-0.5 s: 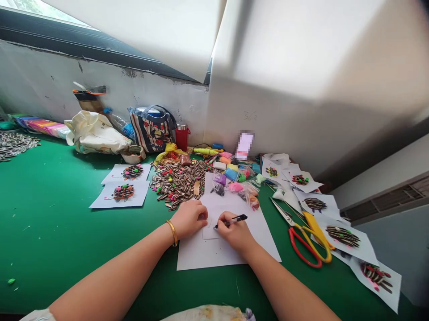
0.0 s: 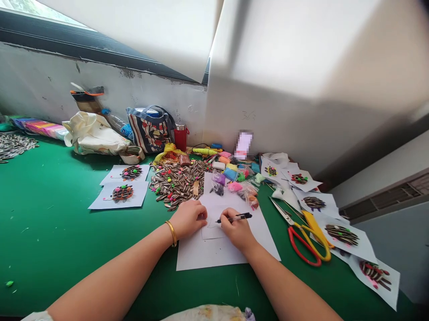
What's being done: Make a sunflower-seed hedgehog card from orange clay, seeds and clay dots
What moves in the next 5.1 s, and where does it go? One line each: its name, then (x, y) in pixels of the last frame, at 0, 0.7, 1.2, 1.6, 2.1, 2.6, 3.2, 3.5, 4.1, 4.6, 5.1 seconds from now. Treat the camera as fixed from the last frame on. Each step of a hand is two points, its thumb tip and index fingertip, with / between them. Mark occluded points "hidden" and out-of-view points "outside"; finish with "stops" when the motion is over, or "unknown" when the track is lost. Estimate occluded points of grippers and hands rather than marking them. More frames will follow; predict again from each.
black pen: (234, 218) (231, 218) (231, 218) (232, 217) (233, 218) (233, 220) (231, 219) (230, 218) (240, 211) (247, 211) (252, 219)
right hand: (223, 217)/(222, 222) (219, 217)/(217, 219) (220, 216)/(217, 220) (222, 216)/(220, 220) (223, 217)/(221, 221) (223, 220)/(222, 224) (220, 217)/(217, 220) (220, 216)/(217, 218) (231, 209)/(229, 212) (239, 215)/(237, 219) (238, 216)/(236, 216)

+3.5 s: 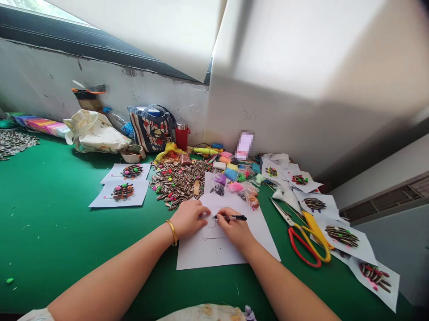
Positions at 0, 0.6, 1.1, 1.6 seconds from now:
black pen: (231, 218) (240, 211) (247, 211) (252, 219)
right hand: (220, 215)/(217, 218) (231, 209)/(229, 211) (239, 215)/(237, 219) (238, 216)/(236, 216)

